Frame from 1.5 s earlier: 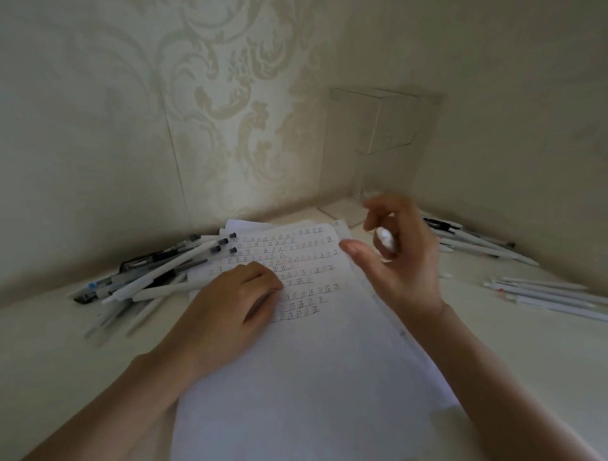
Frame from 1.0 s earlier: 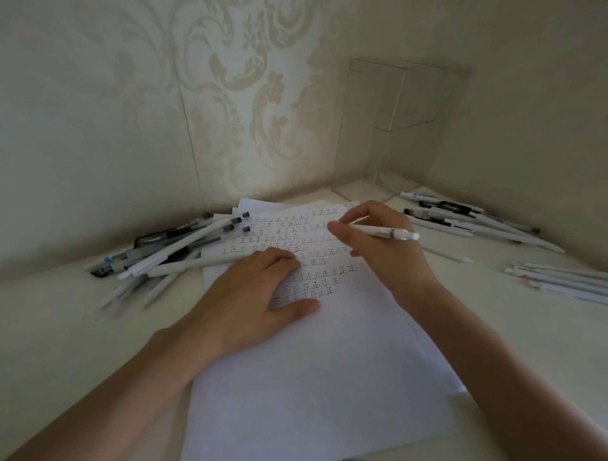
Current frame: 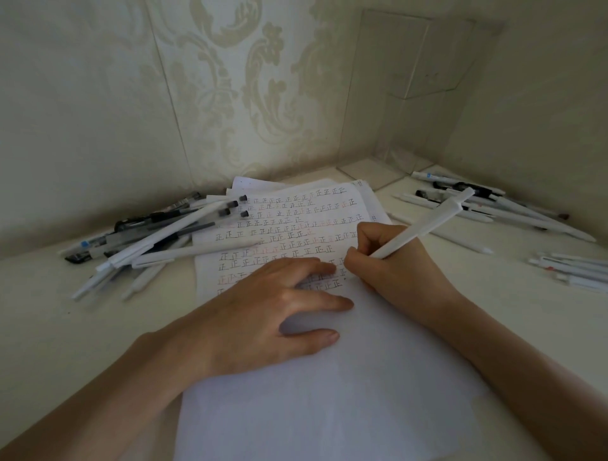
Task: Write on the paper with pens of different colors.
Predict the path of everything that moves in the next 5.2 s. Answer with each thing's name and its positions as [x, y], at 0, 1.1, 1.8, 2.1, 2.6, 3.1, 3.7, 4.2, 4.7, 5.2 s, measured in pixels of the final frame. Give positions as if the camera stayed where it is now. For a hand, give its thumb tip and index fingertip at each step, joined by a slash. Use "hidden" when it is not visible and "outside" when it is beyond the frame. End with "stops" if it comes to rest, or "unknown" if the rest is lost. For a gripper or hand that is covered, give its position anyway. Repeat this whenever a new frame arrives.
white retractable pen: [410, 234] [410, 234] [344, 271] [343, 280] [288, 207] [244, 200] [222, 207] stops
white pen with black label: [454, 239] [454, 239] [454, 239] [454, 239] [454, 239] [430, 228] [413, 234] [433, 222] [422, 225] [415, 226]
left hand: [339, 334]/[356, 296] [338, 335]/[358, 293] [338, 347]/[354, 266] [339, 354]/[357, 295] [287, 239]/[293, 220] [253, 237]/[259, 229] [328, 304]/[331, 269] [329, 306]/[331, 269] [351, 350]/[370, 294] [349, 350]/[368, 294]
right hand: [348, 254]/[372, 263] [347, 260]/[372, 266] [368, 250]/[343, 229] [344, 234]/[335, 229] [371, 206]/[364, 195] [428, 223]/[432, 218] [345, 224]/[388, 249] [385, 186]/[370, 216] [364, 245]/[386, 251] [363, 248]/[385, 253]

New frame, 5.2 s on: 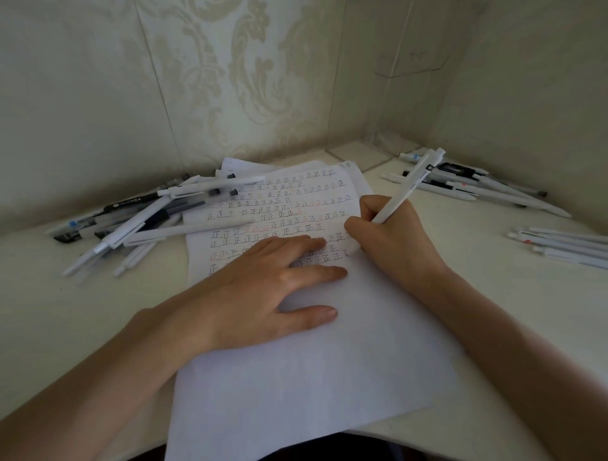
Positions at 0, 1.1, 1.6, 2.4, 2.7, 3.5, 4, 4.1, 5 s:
white pen with black label: [399, 198] [409, 209] [328, 243] [265, 179] [251, 192] stops
white pen with blue label: [429, 187] [429, 187] [429, 187] [429, 187] [433, 187] [435, 191] [397, 198] [423, 191] [403, 193]
left hand: [337, 315]/[356, 267] [313, 270]/[316, 263] [331, 311]/[348, 240] [275, 229]/[282, 209] [315, 263]/[320, 246] [314, 267]/[321, 246] [314, 268]/[321, 246] [313, 268]/[321, 247] [338, 312]/[355, 264]
right hand: [350, 224]/[371, 227] [339, 198]/[354, 219] [330, 209]/[324, 187] [395, 187]/[377, 175] [416, 198]/[414, 175] [360, 184]/[390, 202] [373, 178]/[362, 165] [396, 161]/[373, 163] [350, 224]/[370, 228]

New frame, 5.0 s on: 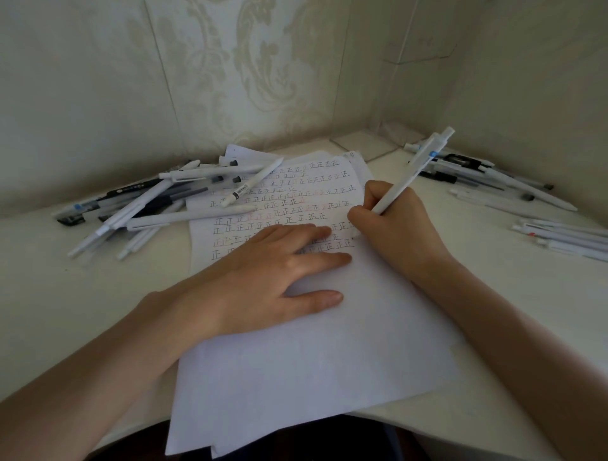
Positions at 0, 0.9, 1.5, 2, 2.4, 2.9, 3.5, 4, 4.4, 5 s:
white pen with blue label: [409, 179] [408, 178] [412, 214] [328, 230] [267, 136] [243, 182] stops
white pen with red label: hidden hidden hidden [453, 162] [453, 162] [454, 170] [444, 173] [423, 179] [443, 171] [429, 181]
left hand: [340, 297]/[358, 252] [341, 295]/[358, 252] [336, 281]/[336, 215] [337, 296]/[349, 257] [273, 208]/[281, 184] [314, 236]/[322, 215] [322, 254]/[331, 232] [322, 253]/[331, 232] [322, 254]/[332, 231] [345, 302]/[370, 251]
right hand: [354, 212]/[374, 216] [358, 216]/[375, 220] [352, 189]/[361, 188] [338, 193]/[330, 172] [345, 191]/[336, 170] [449, 183]/[431, 165] [425, 173]/[422, 168] [358, 182]/[376, 190] [439, 125]/[403, 160] [371, 206]/[401, 208]

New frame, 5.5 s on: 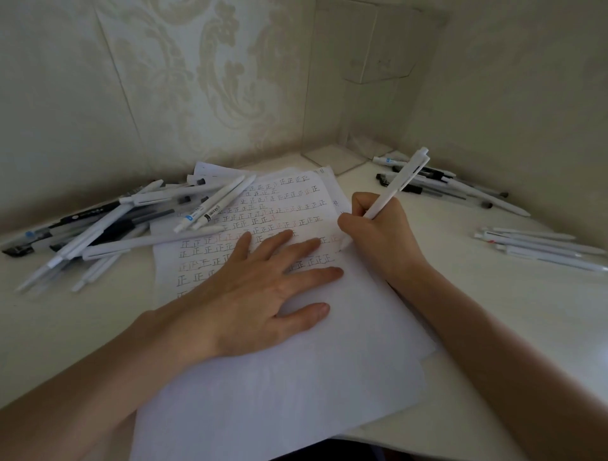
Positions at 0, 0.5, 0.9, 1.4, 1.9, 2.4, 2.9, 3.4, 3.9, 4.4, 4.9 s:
white pen with red label: [388, 195] [386, 195] [383, 198] [369, 224] [309, 250] [178, 166] [170, 181] stops
white pen with blue label: [532, 233] [532, 233] [532, 233] [532, 233] [532, 233] [532, 233] [532, 233] [501, 225] [436, 205] [431, 211] [207, 226]
white pen with red label: [528, 245] [528, 245] [528, 245] [528, 245] [528, 245] [528, 245] [528, 245] [492, 234] [423, 213] [421, 210] [418, 206]
white retractable pen: [550, 258] [550, 258] [550, 258] [550, 258] [550, 258] [550, 258] [550, 258] [507, 245] [431, 222] [422, 216] [414, 211]
white pen with red label: [545, 241] [545, 241] [545, 241] [545, 241] [545, 241] [545, 241] [545, 241] [492, 228] [409, 197] stops
left hand: [328, 305]/[348, 260] [329, 304]/[348, 259] [328, 303]/[350, 258] [322, 278]/[314, 213] [323, 310]/[326, 254] [166, 177]/[186, 166] [324, 292]/[329, 247] [326, 313]/[341, 260] [268, 255]/[287, 251] [191, 322]/[207, 290] [156, 347]/[175, 296]
right hand: [343, 220]/[369, 223] [344, 223]/[368, 226] [338, 227]/[361, 231] [324, 208]/[325, 198] [309, 212]/[301, 197] [318, 201]/[310, 178] [415, 214]/[394, 202] [445, 229]/[462, 203] [413, 219]/[412, 208] [369, 207]/[392, 223] [142, 248]/[206, 238]

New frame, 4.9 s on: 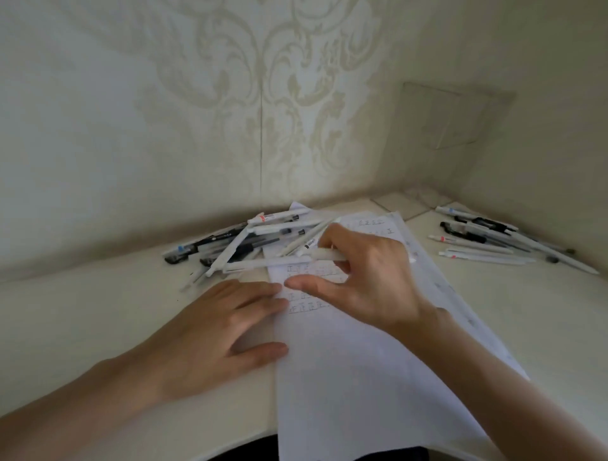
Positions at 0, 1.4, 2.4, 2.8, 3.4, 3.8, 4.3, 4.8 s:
white pen with blue label: [356, 256] [346, 269] [352, 273] [284, 311] [269, 295] [253, 225] [305, 259] [305, 259]
white pen with red label: [485, 256] [485, 256] [485, 256] [485, 256] [485, 256] [485, 256] [487, 254] [447, 246]
white paper with handwriting: [366, 309] [366, 309] [366, 309] [366, 309] [366, 309] [366, 309] [366, 309] [403, 300]
left hand: [284, 344]/[286, 308] [263, 363]/[291, 330] [264, 367]/[290, 329] [266, 380]/[293, 300] [265, 345]/[280, 308] [249, 247]/[261, 232] [310, 347]/[323, 304] [360, 334]/[354, 283]
right hand: [293, 267]/[329, 264] [298, 295]/[325, 299] [289, 268]/[312, 283] [292, 270]/[282, 253] [286, 263]/[281, 242] [327, 240]/[314, 222] [455, 251]/[447, 242] [396, 242]/[403, 248]

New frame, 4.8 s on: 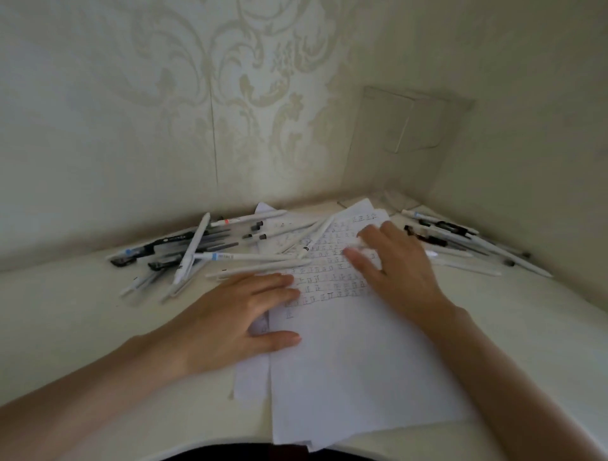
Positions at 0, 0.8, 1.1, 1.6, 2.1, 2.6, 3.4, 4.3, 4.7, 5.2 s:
white pen with red label: [396, 250] [351, 266] [363, 279] [360, 274] [361, 272] [363, 269] [290, 301] [267, 239] stops
white retractable pen: [464, 267] [464, 267] [464, 267] [464, 267] [464, 267] [464, 267] [464, 267] [458, 262] [419, 241] [385, 265]
left hand: [300, 340]/[306, 288] [281, 345]/[286, 282] [283, 341]/[288, 309] [278, 348]/[301, 324] [278, 347]/[301, 323] [278, 348]/[301, 325] [281, 354]/[296, 307] [301, 312]/[302, 262] [290, 365]/[310, 320] [290, 358]/[309, 321]
right hand: [348, 246]/[359, 252] [301, 251]/[309, 264] [301, 279]/[323, 288] [306, 288]/[326, 294] [307, 290]/[329, 295] [308, 290]/[333, 294] [307, 274]/[293, 255] [432, 254]/[435, 252] [369, 225]/[383, 242] [352, 237]/[340, 241]

